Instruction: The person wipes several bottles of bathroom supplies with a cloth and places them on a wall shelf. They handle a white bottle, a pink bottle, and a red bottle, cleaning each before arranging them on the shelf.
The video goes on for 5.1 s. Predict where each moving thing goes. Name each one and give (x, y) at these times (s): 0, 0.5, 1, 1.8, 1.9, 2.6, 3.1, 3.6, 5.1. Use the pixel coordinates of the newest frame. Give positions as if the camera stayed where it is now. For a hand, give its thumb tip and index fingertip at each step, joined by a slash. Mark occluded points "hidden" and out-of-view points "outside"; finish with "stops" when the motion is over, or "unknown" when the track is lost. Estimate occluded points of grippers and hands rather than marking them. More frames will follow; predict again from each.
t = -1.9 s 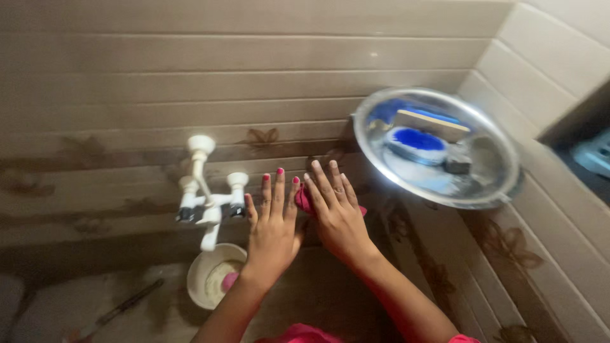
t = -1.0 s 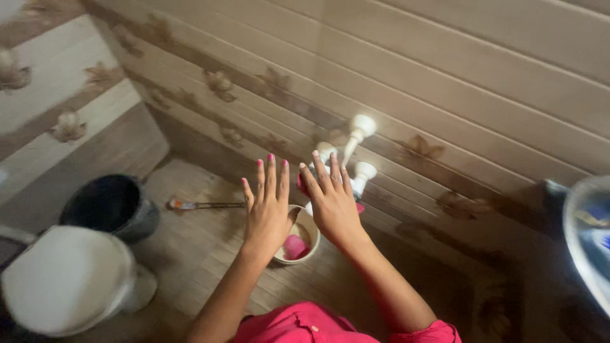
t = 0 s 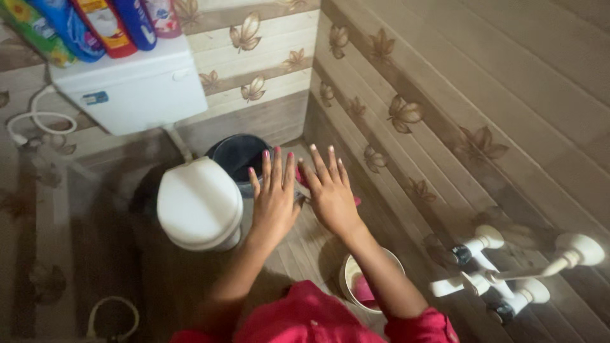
dark red cloth: (301, 177) (266, 139) (220, 113) (195, 53) (189, 40) (166, 16) (185, 26) (205, 71) (326, 133)
pink bottle with red cap: (164, 16) (164, 16) (164, 16) (164, 16) (164, 16) (164, 16) (163, 26) (181, 61) (337, 112)
left hand: (303, 201)/(289, 154) (268, 165)/(247, 124) (207, 123)/(187, 88) (166, 100)/(141, 68) (163, 97)/(137, 65) (163, 77)/(142, 55) (175, 74)/(154, 52) (187, 93)/(167, 68) (317, 158)/(324, 135)
right hand: (311, 185)/(303, 158) (279, 147)/(266, 125) (231, 123)/(217, 102) (198, 62)/(192, 42) (191, 47)/(183, 28) (166, 23)/outside (174, 34)/(182, 10) (190, 58)/(196, 42) (307, 151)/(331, 123)

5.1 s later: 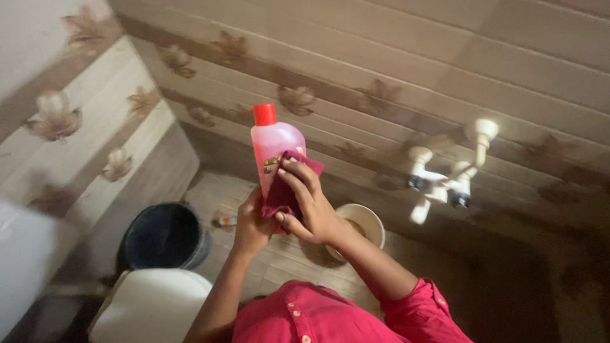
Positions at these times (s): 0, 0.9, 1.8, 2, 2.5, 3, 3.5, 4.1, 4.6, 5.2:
dark red cloth: (284, 188) (430, 204) outside outside outside outside outside outside outside outside
pink bottle with red cap: (276, 157) (428, 183) (578, 277) outside outside outside outside outside outside outside
left hand: (286, 209)/(274, 182) (400, 231)/(401, 206) (529, 302)/(541, 271) (572, 315)/(588, 283) (606, 336)/outside outside outside outside outside outside
right hand: (279, 217)/(282, 174) (425, 213)/(450, 181) (594, 276)/outside outside outside outside outside outside outside outside

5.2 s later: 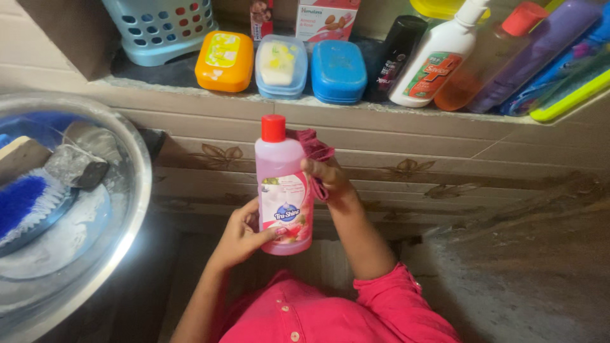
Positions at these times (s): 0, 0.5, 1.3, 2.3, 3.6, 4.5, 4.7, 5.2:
dark red cloth: (316, 156) (314, 149) (289, 150) (296, 161) (315, 163) (290, 195) (276, 197) (250, 205)
pink bottle with red cap: (283, 191) (279, 177) (280, 175) (270, 156) (281, 153) (264, 172) (257, 170) (251, 168)
left hand: (280, 230)/(280, 197) (277, 217)/(278, 190) (297, 217)/(279, 183) (280, 196)/(261, 159) (301, 198)/(253, 145) (264, 217)/(270, 169) (248, 211)/(272, 176) (232, 206)/(259, 178)
right hand: (307, 164)/(287, 138) (295, 155)/(278, 141) (282, 147)/(289, 115) (283, 162)/(289, 130) (309, 140)/(298, 141) (279, 183)/(279, 130) (270, 199)/(281, 140) (257, 233)/(243, 189)

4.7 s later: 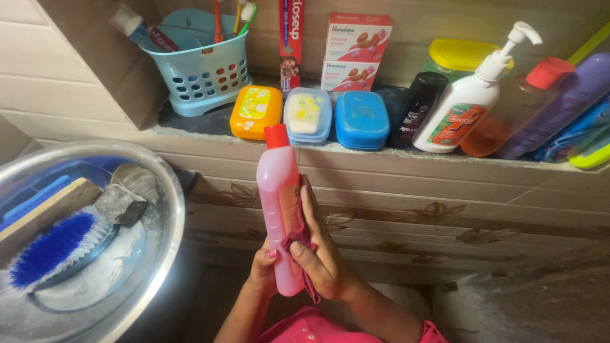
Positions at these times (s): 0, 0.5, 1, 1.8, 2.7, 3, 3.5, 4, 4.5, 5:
dark red cloth: (300, 243) (275, 248) (302, 207) (289, 206) (320, 203) (327, 210) (308, 215) (276, 240) (281, 264) (302, 269)
pink bottle with red cap: (282, 212) (277, 209) (288, 226) (291, 235) (302, 240) (300, 248) (292, 238) (281, 227) (277, 211) (269, 223)
left hand: (272, 252)/(297, 217) (257, 246)/(284, 218) (277, 261)/(298, 224) (286, 277)/(300, 233) (300, 273)/(303, 228) (277, 282)/(315, 246) (261, 225)/(303, 221) (255, 227)/(289, 212) (242, 216)/(283, 207) (227, 223)/(271, 201)
right hand: (295, 245)/(306, 188) (280, 277)/(269, 232) (295, 211)/(292, 167) (286, 214)/(294, 166) (305, 189)/(302, 175) (312, 190)/(302, 177) (301, 203)/(311, 165) (268, 252)/(280, 195) (272, 295)/(260, 253) (291, 274)/(310, 223)

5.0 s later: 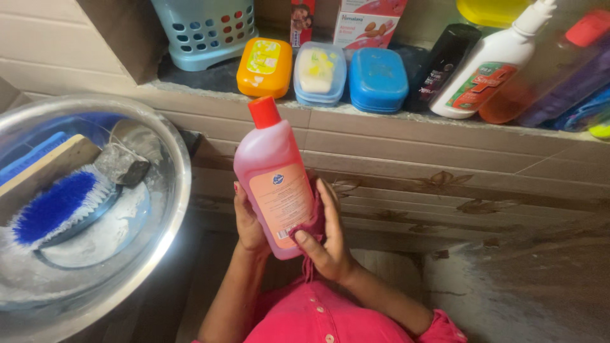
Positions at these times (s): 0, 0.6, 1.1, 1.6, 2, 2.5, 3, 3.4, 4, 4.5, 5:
dark red cloth: (311, 229) (322, 220) (300, 237) (294, 215) (314, 187) (288, 214) (283, 240) (279, 202) (318, 174) (317, 195) (313, 203)
pink bottle with red cap: (276, 183) (284, 167) (260, 171) (276, 182) (298, 199) (274, 198) (284, 184) (284, 183) (291, 189) (280, 176) (268, 160)
left hand: (233, 182)/(278, 161) (269, 192)/(265, 166) (264, 199)/(242, 161) (273, 207)/(261, 162) (288, 218)/(289, 173) (257, 203)/(286, 182) (263, 199)/(286, 192) (253, 198)/(279, 178) (279, 199)/(290, 178) (269, 191)/(280, 169) (258, 174)/(267, 151)
right hand: (300, 233)/(319, 184) (302, 221)/(307, 188) (287, 228)/(298, 181) (275, 193)/(288, 142) (299, 158)/(302, 120) (273, 219)/(291, 156) (274, 265)/(256, 226) (273, 220)/(256, 177) (306, 159)/(300, 137) (300, 196)/(294, 167) (297, 205)/(298, 172)

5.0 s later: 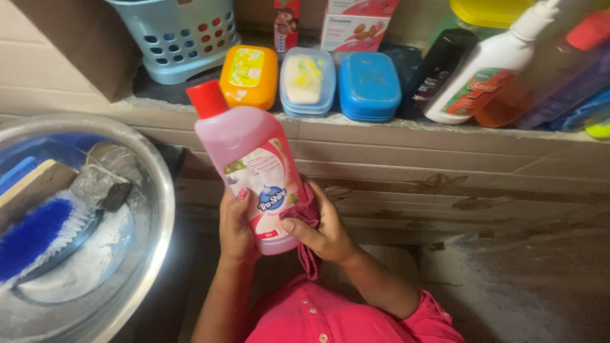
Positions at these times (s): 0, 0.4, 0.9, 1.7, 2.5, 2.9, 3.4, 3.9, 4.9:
dark red cloth: (305, 219) (289, 239) (322, 227) (328, 242) (372, 253) (388, 251) (400, 259) (418, 258) outside
pink bottle with red cap: (255, 173) (243, 165) (259, 175) (291, 195) (308, 172) (333, 160) (372, 193) (366, 200) outside
left hand: (245, 191)/(254, 163) (236, 185)/(242, 157) (245, 193)/(255, 162) (282, 219)/(291, 183) (295, 200)/(302, 165) (317, 174)/(310, 131) (360, 216)/(346, 152) (365, 226)/(333, 155) outside
right hand: (288, 222)/(288, 185) (269, 232)/(302, 180) (313, 203)/(302, 194) (314, 223)/(339, 170) (357, 242)/(357, 185) (364, 248)/(365, 189) (377, 251)/(394, 161) (402, 255)/(393, 170) unknown

